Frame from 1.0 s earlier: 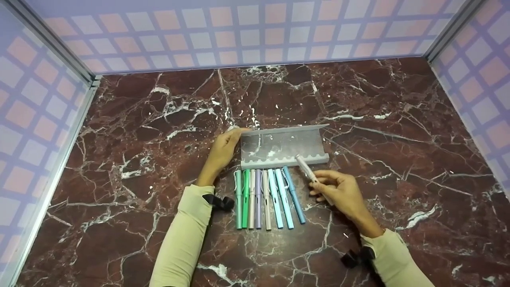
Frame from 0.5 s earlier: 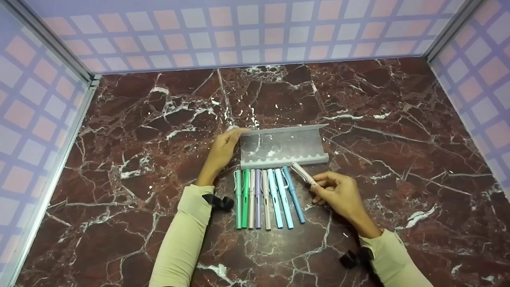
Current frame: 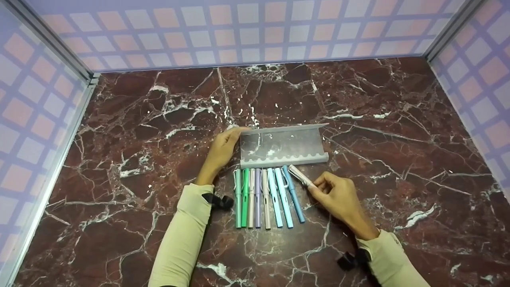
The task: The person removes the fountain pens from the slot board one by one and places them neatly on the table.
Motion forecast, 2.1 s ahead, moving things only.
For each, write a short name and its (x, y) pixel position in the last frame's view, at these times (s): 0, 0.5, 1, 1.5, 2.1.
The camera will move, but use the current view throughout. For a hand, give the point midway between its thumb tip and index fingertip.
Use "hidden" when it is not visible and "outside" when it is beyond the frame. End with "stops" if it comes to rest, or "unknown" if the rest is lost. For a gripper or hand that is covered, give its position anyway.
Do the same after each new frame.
pale pink fountain pen: (310, 185) (310, 186) (305, 190) (298, 193) (298, 193)
right hand: (310, 184) (309, 184) (304, 188) (298, 190) (299, 188)

